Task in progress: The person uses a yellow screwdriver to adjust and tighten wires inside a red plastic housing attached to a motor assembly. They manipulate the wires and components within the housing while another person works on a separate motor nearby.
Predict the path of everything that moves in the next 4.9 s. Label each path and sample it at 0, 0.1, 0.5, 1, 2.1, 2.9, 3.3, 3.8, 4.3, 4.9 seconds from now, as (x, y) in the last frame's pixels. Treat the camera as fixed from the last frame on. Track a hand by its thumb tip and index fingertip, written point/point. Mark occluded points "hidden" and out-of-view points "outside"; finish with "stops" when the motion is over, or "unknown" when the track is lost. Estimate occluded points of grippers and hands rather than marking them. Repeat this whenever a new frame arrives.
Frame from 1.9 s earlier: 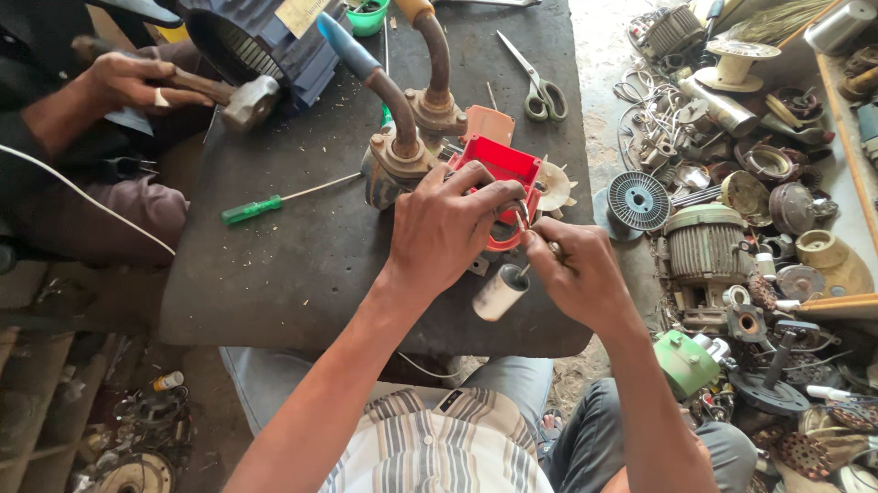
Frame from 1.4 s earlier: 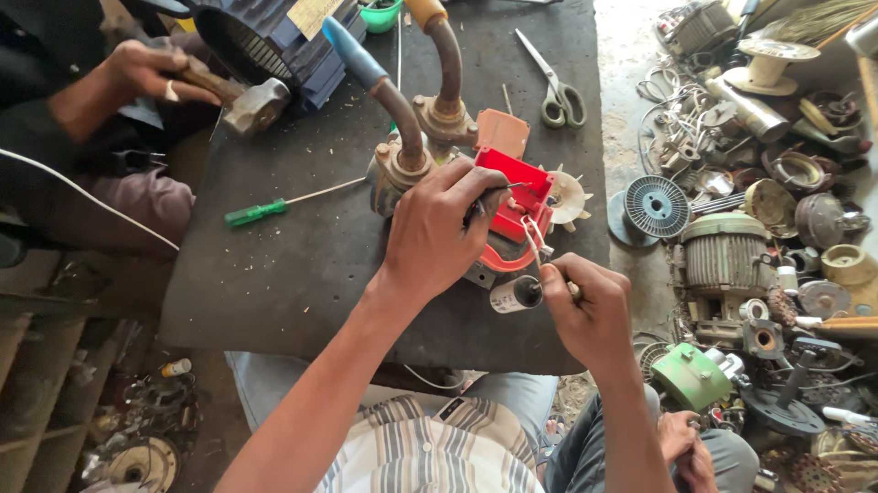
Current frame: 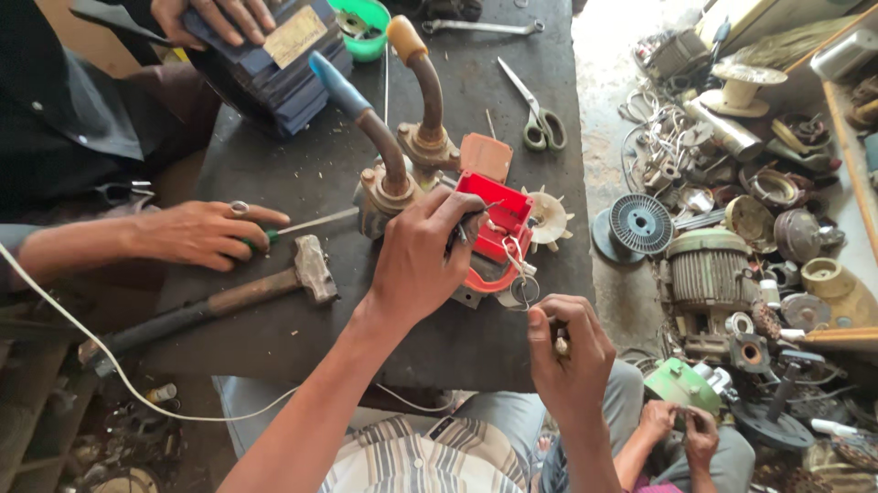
yellow screwdriver: (561, 346) (566, 339) (538, 243) (527, 215) (526, 214) (527, 229) (530, 219) (527, 228) (544, 229) (561, 244)
black electrical cable: (457, 233) (458, 233) (460, 222) (461, 213) (456, 208) (461, 203) (462, 204) (461, 205) (461, 209) (461, 216)
left hand: (474, 221)/(477, 203) (474, 224)/(476, 204) (465, 216)/(472, 198) (479, 205)/(477, 192) (477, 199)/(475, 185) (481, 192)/(478, 182) (480, 192)/(475, 184) (481, 193)/(476, 187) (477, 202)/(477, 191) (469, 204)/(475, 188)
right hand: (534, 308)/(545, 314) (538, 297)/(549, 303) (501, 233)/(508, 213) (503, 221)/(490, 201) (488, 233)/(490, 183) (494, 224)/(502, 193) (491, 222)/(510, 198) (496, 218)/(499, 201) (517, 202)/(520, 200) (524, 202)/(527, 196)

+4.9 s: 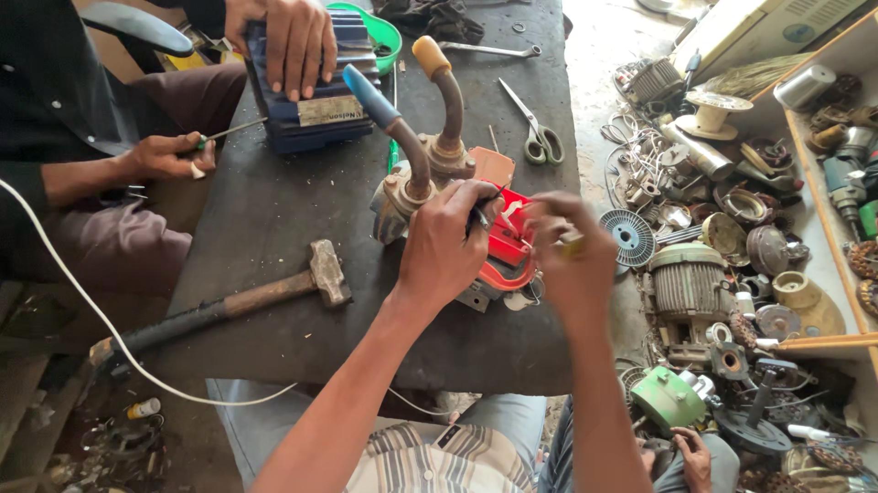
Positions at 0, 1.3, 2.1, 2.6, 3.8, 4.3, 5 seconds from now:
yellow screwdriver: (571, 242) (552, 230) (565, 182) (537, 243) (561, 228) (563, 220) (556, 222)
left hand: (487, 206)/(492, 192) (504, 189)/(499, 186) (496, 202)/(495, 191) (494, 198)/(490, 189) (487, 192)/(483, 180) (486, 197)/(485, 190) (487, 201)/(489, 188)
right hand: (536, 204)/(539, 199) (514, 219)/(514, 207) (527, 174)/(536, 151) (509, 224)/(519, 197) (527, 216)/(534, 192) (531, 206)/(538, 199) (522, 208)/(521, 173)

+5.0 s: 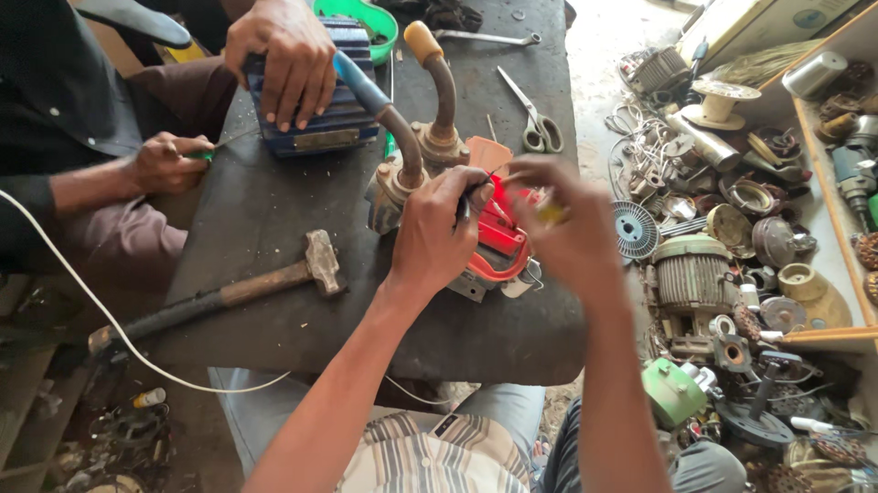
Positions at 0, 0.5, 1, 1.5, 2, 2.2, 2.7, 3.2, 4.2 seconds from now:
yellow screwdriver: (551, 212) (518, 205) (530, 205) (547, 216) (520, 213) (531, 219) (568, 161) (571, 129) (524, 215)
right hand: (517, 198)/(516, 163) (493, 213)/(483, 175) (495, 200)/(498, 168) (522, 195)/(516, 162) (489, 212)/(499, 190) (515, 206)/(500, 187) (520, 161)/(547, 145) (537, 137)/(558, 123) (496, 214)/(498, 177)

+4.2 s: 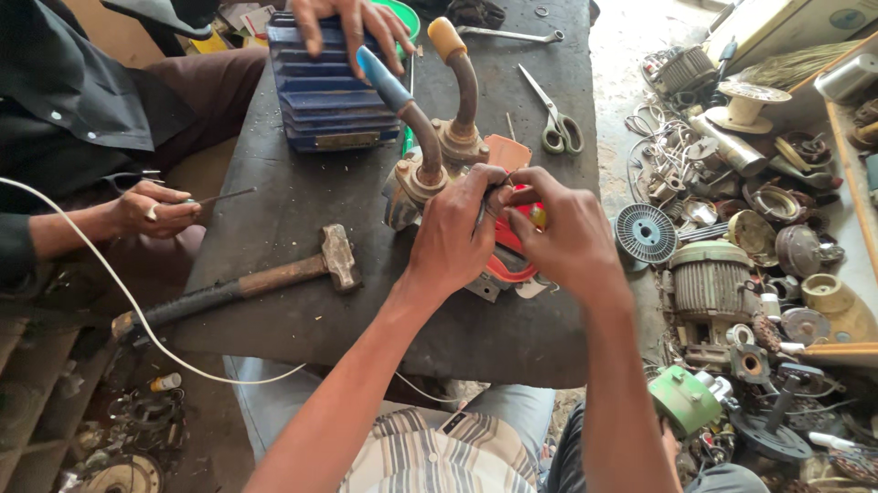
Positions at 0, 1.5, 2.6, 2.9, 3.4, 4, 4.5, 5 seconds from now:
yellow screwdriver: (539, 216) (585, 182) (650, 205) (600, 284) (576, 297) (584, 326) (595, 322) (593, 325)
strip of white tape: hidden (540, 183) (590, 197) (576, 272) (565, 265) (563, 292) (571, 303) (571, 311)
right hand: (510, 214)/(515, 177) (558, 151)/(554, 157) (624, 181)/(618, 185) (591, 266)/(590, 259) (579, 291)/(575, 261) (576, 311)/(574, 290) (582, 301)/(587, 295) (566, 310)/(576, 313)

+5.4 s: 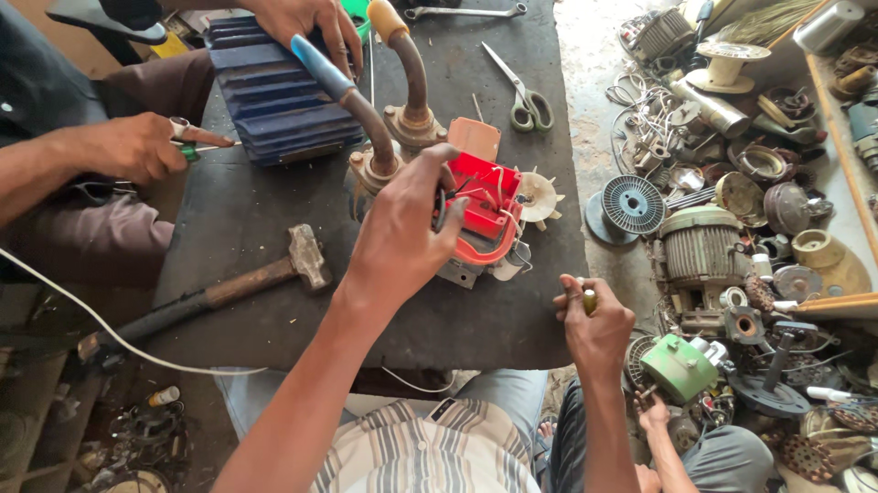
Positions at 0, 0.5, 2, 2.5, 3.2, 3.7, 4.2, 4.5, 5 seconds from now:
yellow screwdriver: (589, 300) (596, 259) (559, 253) (569, 244) (571, 238) (578, 244) (566, 245) (563, 253) (579, 245)
white cylindrical capacitor: (510, 264) (510, 264) (512, 260) (525, 266) (530, 265) (531, 255) stops
black electrical cable: (440, 208) hidden (397, 240) hidden hidden hidden hidden hidden hidden
strip of white tape: (554, 273) (560, 250) hidden hidden hidden hidden hidden hidden hidden
left hand: (463, 199)/(452, 152) (465, 197)/(469, 180) (421, 277)/(391, 230) (537, 222)/(546, 196) (541, 226)/(532, 212) (532, 221)/(527, 208) (531, 197)/(521, 195) (541, 186)/(533, 177) (527, 221)/(546, 196)
right hand: (566, 282)/(566, 289) (573, 238)/(592, 216) (528, 229)/(537, 216) (532, 221)/(540, 216) (540, 223)/(538, 221) (545, 226)/(550, 214) (547, 220)/(547, 212) (542, 225)/(542, 215) (544, 220)/(569, 204)

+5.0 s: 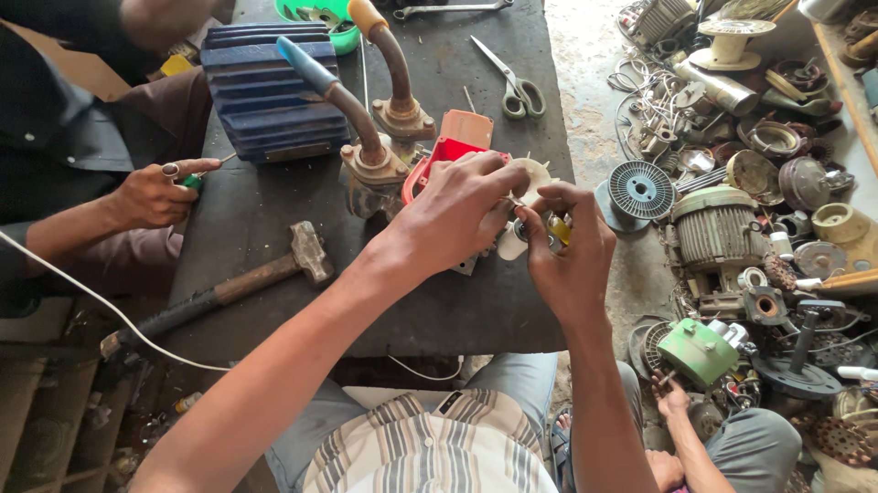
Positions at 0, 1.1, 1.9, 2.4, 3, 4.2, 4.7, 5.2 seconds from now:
yellow screwdriver: (560, 231) (557, 232) (545, 248) (556, 231) (551, 232) (530, 247) (558, 249) (569, 237)
white cylindrical capacitor: (513, 241) (505, 247) (506, 268) (513, 248) (504, 255) (489, 249) (504, 254) (510, 266)
left hand: (505, 211)/(522, 185) (501, 212)/(518, 173) (508, 213)/(527, 190) (496, 188)/(497, 185) (496, 218)/(497, 203) (491, 208)/(498, 204) (502, 210)/(504, 214) (503, 214)/(507, 198)
right hand: (524, 209)/(546, 191) (527, 210)/(536, 200) (544, 204)/(546, 193) (517, 216)/(522, 207) (517, 210)/(527, 206) (507, 219)/(509, 207) (542, 208)/(547, 209) (545, 197)/(542, 197)

